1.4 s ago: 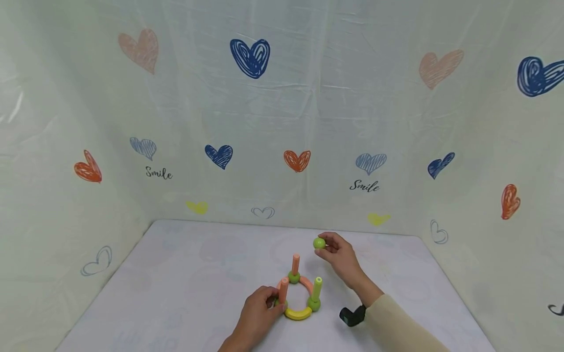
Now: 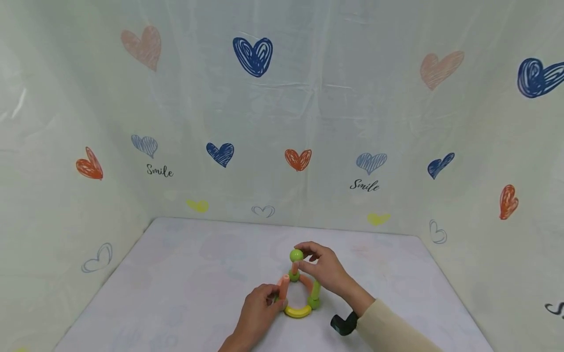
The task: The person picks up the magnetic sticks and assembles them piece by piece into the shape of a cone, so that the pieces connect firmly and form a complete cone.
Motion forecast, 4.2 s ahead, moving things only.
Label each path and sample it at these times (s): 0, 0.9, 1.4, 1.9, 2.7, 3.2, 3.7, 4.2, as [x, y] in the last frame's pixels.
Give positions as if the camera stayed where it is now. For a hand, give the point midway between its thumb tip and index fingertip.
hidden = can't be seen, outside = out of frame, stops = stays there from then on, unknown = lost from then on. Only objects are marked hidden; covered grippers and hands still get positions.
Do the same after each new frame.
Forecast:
green magnetic ball: [296, 256] [296, 264] [296, 263] [296, 264] [296, 264] [300, 266] [302, 267] hidden
left hand: [283, 300] [284, 299] [284, 299] [288, 286] [297, 265] [301, 268] [303, 270] unknown
right hand: [291, 258] [290, 266] [290, 266] [296, 268] [313, 285] [306, 284] [305, 283] unknown

